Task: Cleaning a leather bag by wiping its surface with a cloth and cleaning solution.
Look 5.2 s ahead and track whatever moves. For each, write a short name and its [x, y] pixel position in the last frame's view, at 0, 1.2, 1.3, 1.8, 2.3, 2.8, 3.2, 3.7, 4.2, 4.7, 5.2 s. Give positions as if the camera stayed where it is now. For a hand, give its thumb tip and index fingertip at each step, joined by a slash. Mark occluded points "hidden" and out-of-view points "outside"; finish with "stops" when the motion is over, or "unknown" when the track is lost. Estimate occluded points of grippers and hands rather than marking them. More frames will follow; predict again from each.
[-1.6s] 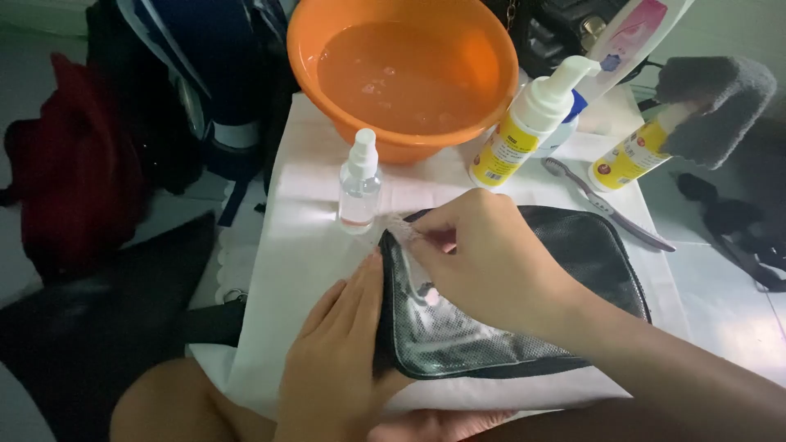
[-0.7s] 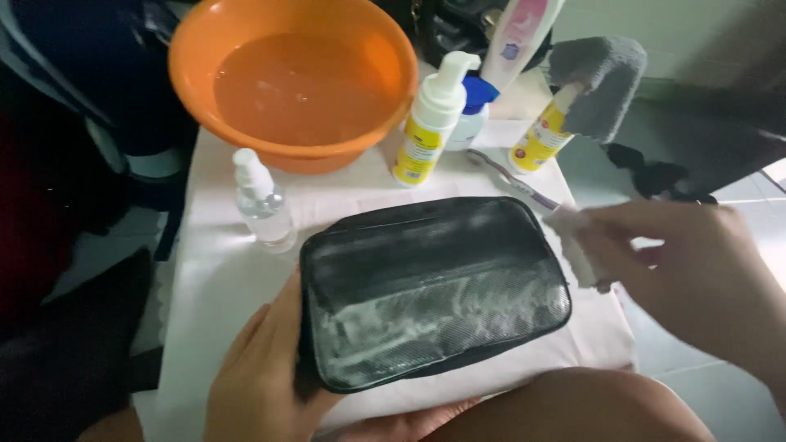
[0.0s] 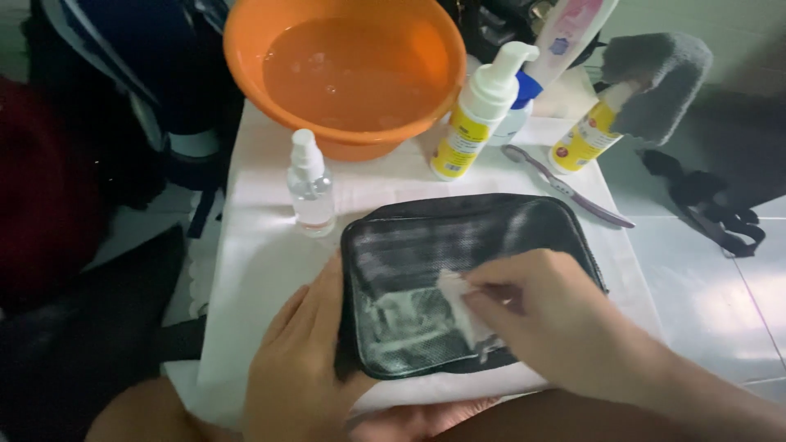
small pale pink cloth: [467, 309] [547, 316] [526, 320] [403, 330] [394, 232] [356, 279] [395, 358] [590, 273] [434, 322] [501, 247] [463, 282]
right hand: [484, 308]/[465, 303] [543, 300]/[545, 323] [527, 303]/[529, 325] [420, 335]/[407, 330] [418, 236]/[393, 220] [390, 273]/[346, 274] [419, 343]/[380, 362] [611, 267]/[570, 256] [459, 319]/[426, 318] [530, 252]/[513, 263] [486, 281]/[451, 264]

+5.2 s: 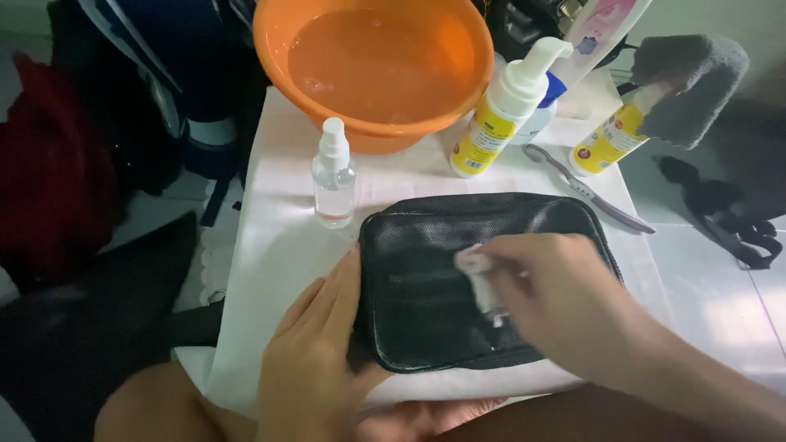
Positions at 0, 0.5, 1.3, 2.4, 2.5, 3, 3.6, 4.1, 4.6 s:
small pale pink cloth: [483, 282] [384, 301] [429, 248] [378, 87] [377, 87] [397, 54] [372, 93] [406, 6] [380, 99]
left hand: [403, 353]/[359, 256] [401, 352]/[366, 264] [385, 361]/[357, 255] [411, 354]/[364, 253] [407, 355]/[365, 256] [406, 352]/[360, 252] [405, 354]/[362, 256] [403, 354]/[361, 252] [412, 352]/[362, 255]
right hand: [508, 282]/[471, 263] [400, 296]/[369, 296] [450, 246]/[424, 234] [399, 104]/[399, 102] [398, 106]/[399, 97] [413, 17]/[405, 0] [398, 85]/[381, 88] outside [394, 90]/[386, 95]

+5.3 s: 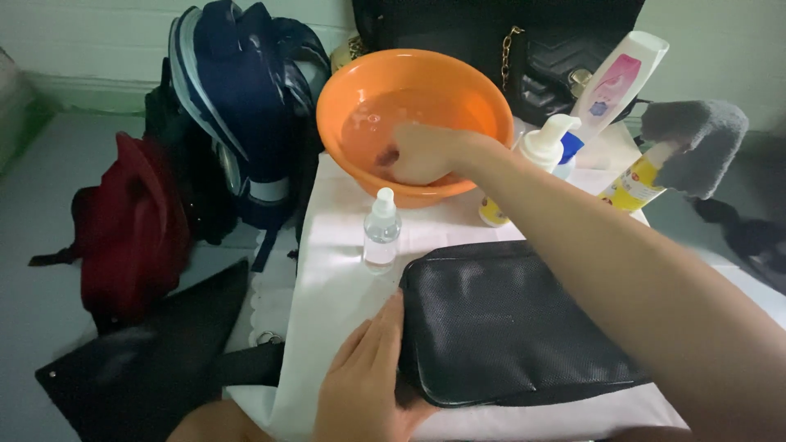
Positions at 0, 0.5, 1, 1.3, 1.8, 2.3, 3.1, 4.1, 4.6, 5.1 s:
small pale pink cloth: [391, 157] [432, 130] [417, 103] [426, 126] [408, 92] [408, 105] [401, 88] [407, 85] [404, 106] [402, 83]
right hand: [392, 171]/[385, 172] [398, 134]/[414, 149] [398, 91]/[396, 115] [395, 77]/[414, 111] [404, 93]/[410, 110] [398, 117]/[394, 118] [417, 90]/[391, 101] [409, 86]/[387, 85] [402, 76]/[408, 113] [409, 54]/[401, 73]

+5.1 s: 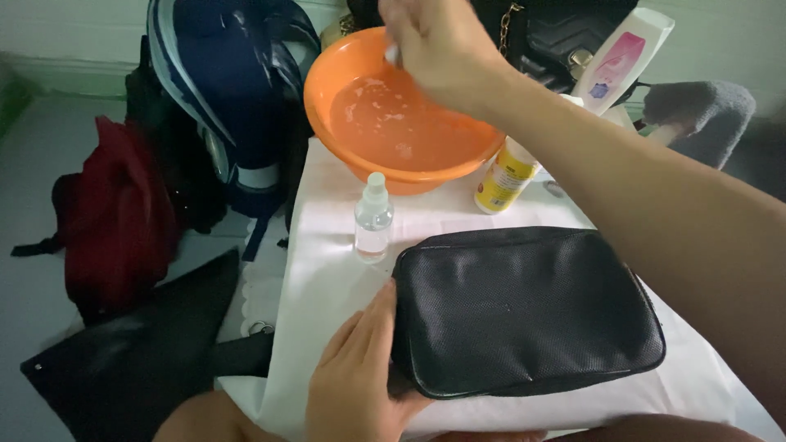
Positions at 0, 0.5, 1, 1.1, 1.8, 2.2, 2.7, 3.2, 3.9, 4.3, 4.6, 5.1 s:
small pale pink cloth: [394, 54] [507, 127] [547, 337] [553, 335] [554, 306] [552, 313] [544, 276] [600, 288] [662, 229] [497, 251] [436, 266] [417, 356]
left hand: [440, 391]/[395, 288] [450, 410]/[392, 294] [564, 379]/[545, 292] [583, 376]/[560, 311] [506, 292]/[498, 269] [515, 268]/[510, 250] [518, 316]/[484, 260] [581, 320]/[558, 310] [434, 401]/[402, 319] [481, 404]/[406, 295] [472, 396]/[402, 296] [448, 382]/[402, 303]
right hand: [401, 20]/[393, 42] [517, 154]/[503, 141] [585, 344]/[548, 311] [591, 324]/[559, 300] [636, 242]/[600, 253] [594, 282]/[557, 231] [602, 300]/[594, 274] [630, 290]/[643, 266] [676, 247]/[667, 230] [517, 274]/[499, 256] [458, 284]/[424, 264] [487, 388]/[425, 391]

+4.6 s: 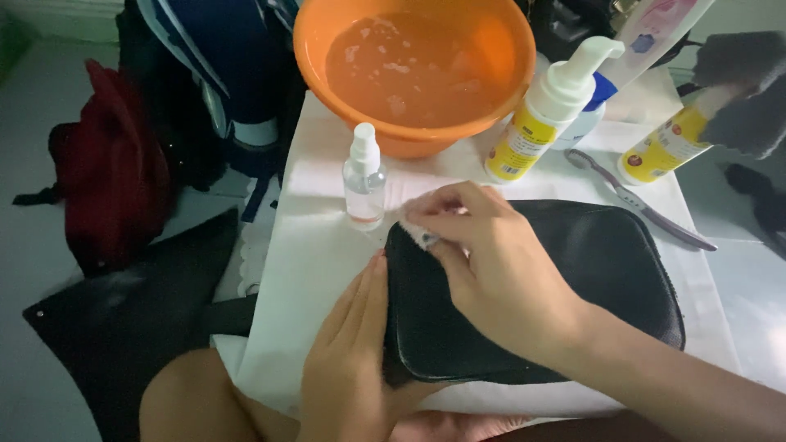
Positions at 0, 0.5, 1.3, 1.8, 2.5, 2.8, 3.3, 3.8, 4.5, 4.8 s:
small pale pink cloth: [420, 231] [389, 327] [515, 352] [414, 344] [485, 321] [601, 350] [582, 307] [706, 240] [396, 294] [411, 266]
left hand: [454, 369]/[383, 262] [431, 353]/[384, 270] [436, 366]/[390, 273] [427, 354]/[388, 268] [427, 361]/[391, 271] [431, 362]/[389, 271] [424, 368]/[388, 271] [426, 362]/[391, 273] [415, 351]/[390, 270] [425, 343]/[388, 270]
right hand: [443, 251]/[406, 228] [463, 365]/[394, 364] [524, 434]/[530, 342] [463, 434]/[415, 396] [508, 426]/[482, 388] [654, 397]/[607, 393] [605, 331]/[580, 315] [691, 231]/[683, 220] [423, 306]/[396, 304] [436, 296]/[410, 284]

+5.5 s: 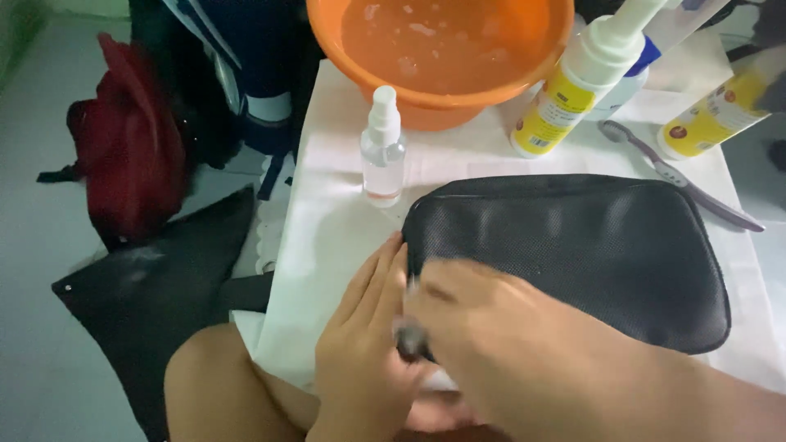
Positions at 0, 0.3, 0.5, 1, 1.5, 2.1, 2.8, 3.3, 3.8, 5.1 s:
small pale pink cloth: [410, 322] [415, 269] [423, 374] [422, 327] [626, 343] [726, 312] [680, 176] [458, 202] [550, 385] [540, 281]
left hand: [453, 322]/[409, 247] [446, 325]/[414, 249] [421, 318]/[413, 253] [441, 320]/[409, 248] [440, 342]/[416, 252] [455, 347]/[413, 251] [446, 345]/[415, 248] [423, 326]/[413, 247] [457, 337]/[411, 251] [443, 338]/[415, 252]
right hand: [457, 380]/[425, 346] [446, 292]/[410, 273] [457, 395]/[429, 401] [490, 396]/[437, 367] [680, 406]/[667, 395] [755, 337]/[705, 299] [688, 194]/[682, 206] [469, 217]/[449, 207] [598, 381]/[540, 383] [559, 305]/[540, 294]

